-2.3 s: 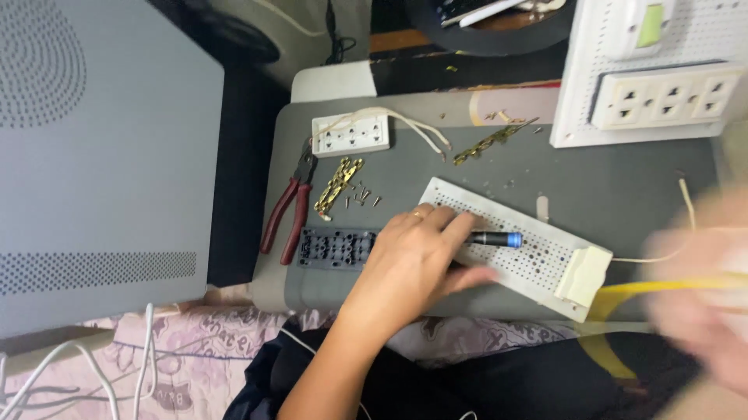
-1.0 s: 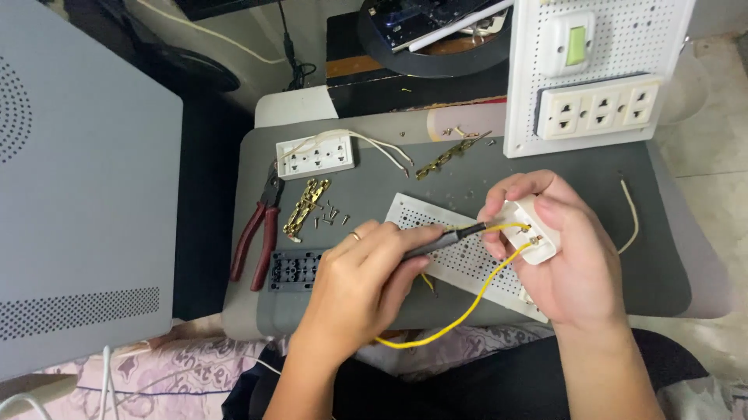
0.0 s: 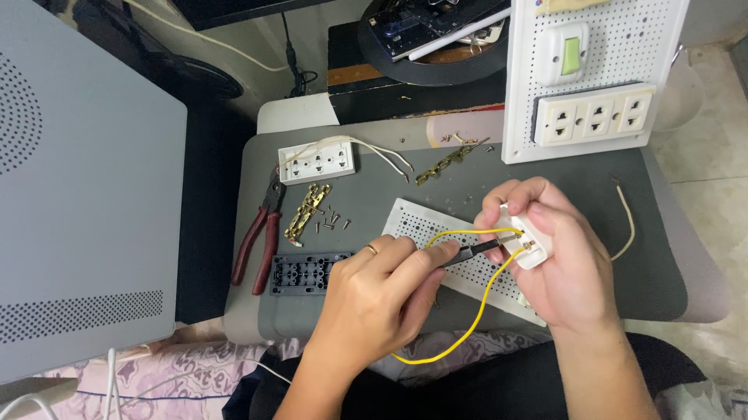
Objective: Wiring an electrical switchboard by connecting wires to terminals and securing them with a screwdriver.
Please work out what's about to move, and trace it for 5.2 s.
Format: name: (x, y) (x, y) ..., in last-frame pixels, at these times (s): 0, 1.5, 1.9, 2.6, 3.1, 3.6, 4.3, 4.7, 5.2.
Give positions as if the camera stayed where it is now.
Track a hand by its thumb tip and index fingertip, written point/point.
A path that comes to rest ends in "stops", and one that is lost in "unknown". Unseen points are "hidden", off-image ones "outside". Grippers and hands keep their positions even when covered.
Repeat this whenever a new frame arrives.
precision screwdriver with blue cap: (462, 254) (461, 259) (466, 262) (469, 262) (468, 265) (464, 268) (469, 276) (464, 285) (459, 293)
yellow wire: (450, 232) (443, 234) (442, 235) (442, 234) (441, 236) (441, 235) (443, 237) (475, 258) (443, 241)
yellow wire: (470, 329) (464, 267) hidden hidden hidden hidden (475, 265) (471, 301) (465, 267)
left hand: (437, 266)/(450, 250) (444, 269)/(446, 255) (454, 274)/(454, 259) (439, 261)/(470, 261) (459, 277)/(456, 264) (459, 277)/(460, 254) (442, 266)/(439, 273) (441, 284)/(448, 277) (450, 269)/(438, 277)
right hand: (532, 214)/(516, 214) (521, 217)/(508, 224) (519, 215)/(505, 225) (523, 214)/(510, 217) (519, 218)/(506, 226) (517, 219)/(506, 225) (521, 215)/(517, 218) (514, 240)/(517, 217) (512, 232)/(496, 201)

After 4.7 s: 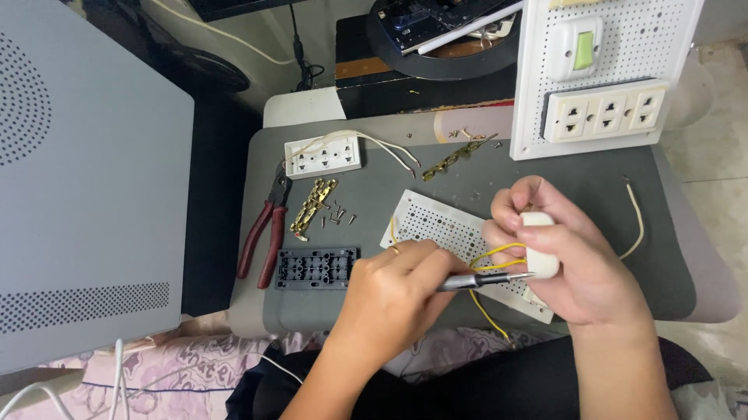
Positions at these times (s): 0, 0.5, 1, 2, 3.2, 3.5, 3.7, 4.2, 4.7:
precision screwdriver with blue cap: (470, 281) (466, 290) (441, 260) (467, 273) (461, 266) (461, 263) (461, 265) (459, 267) (468, 274)
small white switch housing: (539, 245) (518, 239) (509, 253) (517, 250) stops
yellow wire: (482, 254) (449, 237) (488, 247) (448, 243) stops
yellow wire: (477, 297) (472, 264) (438, 291) (465, 251) (475, 256) (498, 256) (498, 256) (475, 256) (480, 256)
left hand: (447, 280)/(454, 273) (456, 265)/(445, 273) (445, 264)/(432, 260) (462, 281)/(463, 260) (457, 277)/(457, 259) (455, 274)/(455, 256) (464, 282)/(458, 255) (456, 277)/(452, 260) (466, 282)/(461, 266)
right hand: (522, 237)/(525, 214) (519, 229)/(503, 198) (507, 239)/(497, 231) (527, 215)/(496, 233) (530, 215)/(490, 232) (529, 215)/(488, 232) (526, 216)/(485, 233) (531, 214)/(490, 233) (540, 211)/(494, 228)

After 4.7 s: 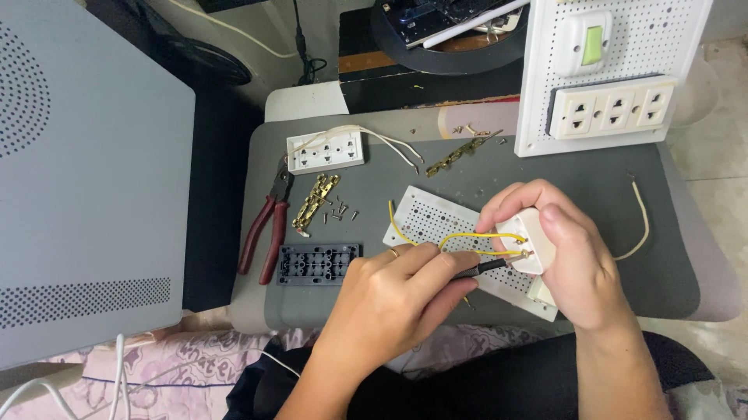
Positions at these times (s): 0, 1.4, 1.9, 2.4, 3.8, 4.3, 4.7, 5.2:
precision screwdriver with blue cap: (472, 271) (469, 269) (441, 242) (461, 273) (470, 278) (428, 256) (324, 184) (365, 124)
small white switch housing: (525, 241) (521, 243) (527, 247) (505, 257) (552, 269) (536, 236) (522, 239) (524, 238)
yellow wire: (449, 236) (449, 236) (467, 244) hidden hidden (458, 235) (363, 166) (372, 112)
yellow wire: (485, 253) (484, 253) (477, 265) hidden (511, 281) (480, 255) (450, 268) (450, 264)
left hand: (470, 279)/(466, 263) (464, 280)/(464, 259) (460, 268)/(441, 233) (455, 276)/(453, 267) (450, 289)/(458, 288) (426, 263)/(429, 249) (324, 192)/(329, 177) (350, 120)/(359, 99)
right hand: (546, 208)/(499, 225) (537, 213)/(496, 227) (532, 222)/(510, 229) (504, 232)/(473, 247) (550, 250)/(570, 247) (541, 213)/(520, 212) (523, 221)/(499, 219) (524, 217)/(502, 217)

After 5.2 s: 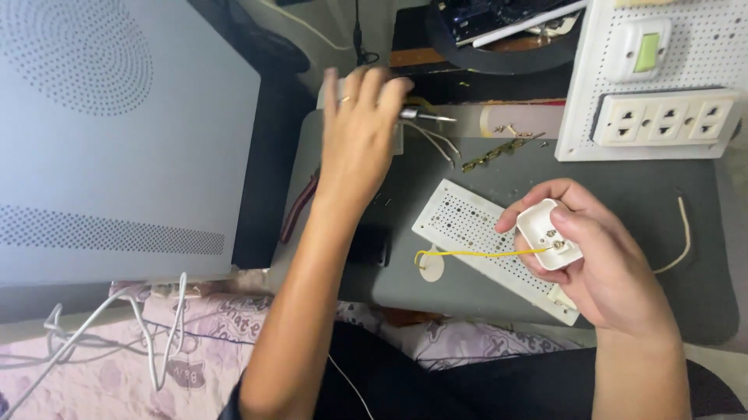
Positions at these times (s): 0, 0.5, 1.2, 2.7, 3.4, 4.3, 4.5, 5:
precision screwdriver with blue cap: (407, 113) (505, 252) (501, 244) (473, 240) (393, 157) (461, 211) (470, 219) (381, 161)
small white switch housing: (549, 236) (554, 228) (556, 229) (555, 233) (622, 218) (515, 229) (499, 231) (398, 169)
yellow wire: (415, 102) (397, 102) stops
yellow wire: (473, 253) (520, 242) (492, 222) (489, 227) (421, 154) (385, 96) stops
left hand: (394, 108)/(404, 90) (488, 258)/(489, 244) (487, 250)/(487, 234) (484, 265)/(471, 233) (370, 165)/(383, 162) (490, 265)/(473, 188) (486, 269)/(479, 204) (404, 197)/(373, 162)
right hand: (552, 215)/(530, 213) (571, 195)/(534, 206) (590, 201)/(523, 210) (591, 203)/(531, 213) (643, 198)/(620, 190) (503, 248)/(503, 165) (491, 248)/(505, 163) (525, 382)/(517, 401)

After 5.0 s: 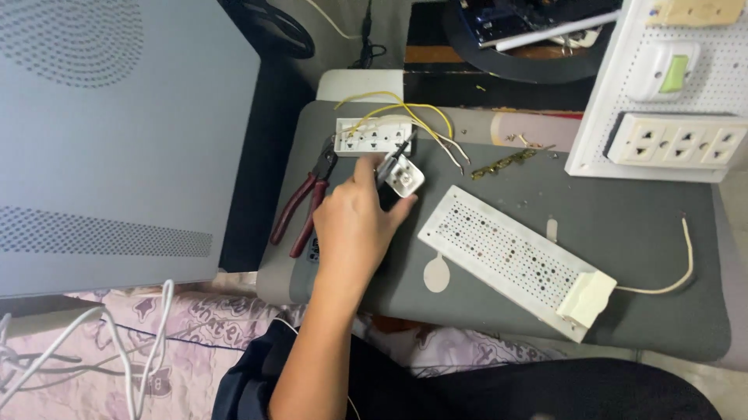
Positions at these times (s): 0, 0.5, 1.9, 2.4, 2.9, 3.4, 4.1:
precision screwdriver with blue cap: (387, 167) (349, 145) (425, 181) (448, 237) (451, 200) (361, 182) (406, 168)
small white switch housing: (403, 176) (370, 144) (371, 133) stops
white perforated mounting board: (514, 261) (514, 261) (606, 249) (585, 274) (639, 284) (553, 314) (528, 307)
cream fuse cover: (588, 297) (588, 297) (655, 254) (576, 329) (461, 224) (405, 225) (421, 159)
left hand: (409, 206)/(378, 166) (389, 164)/(338, 139) (408, 196)/(424, 169) (492, 309)/(472, 258) (463, 242)/(472, 249) (374, 199)/(354, 210) (421, 191)/(405, 162)
right hand: outside outside/(507, 371) (648, 297)/outside (526, 320)/(622, 273) (657, 290)/(650, 250) (584, 250)/(550, 201) (515, 248)/(507, 210)

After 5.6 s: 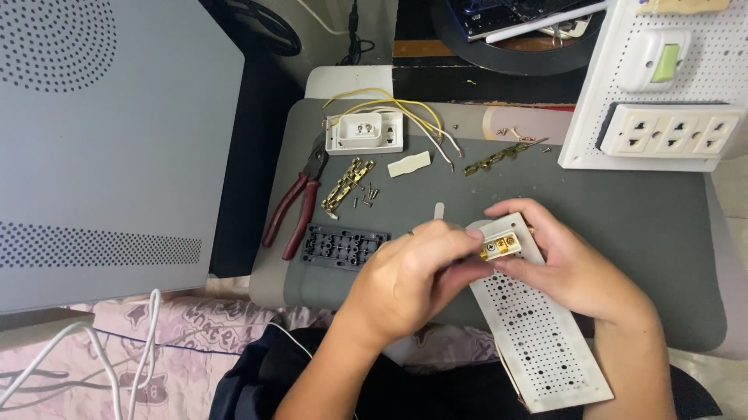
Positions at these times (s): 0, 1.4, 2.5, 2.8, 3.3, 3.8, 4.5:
left hand: (479, 269)/(471, 237) (486, 257)/(508, 241) (479, 250)/(457, 231) (465, 249)/(490, 232) (464, 244)/(454, 229) (468, 255)/(468, 235) (472, 254)/(464, 241)

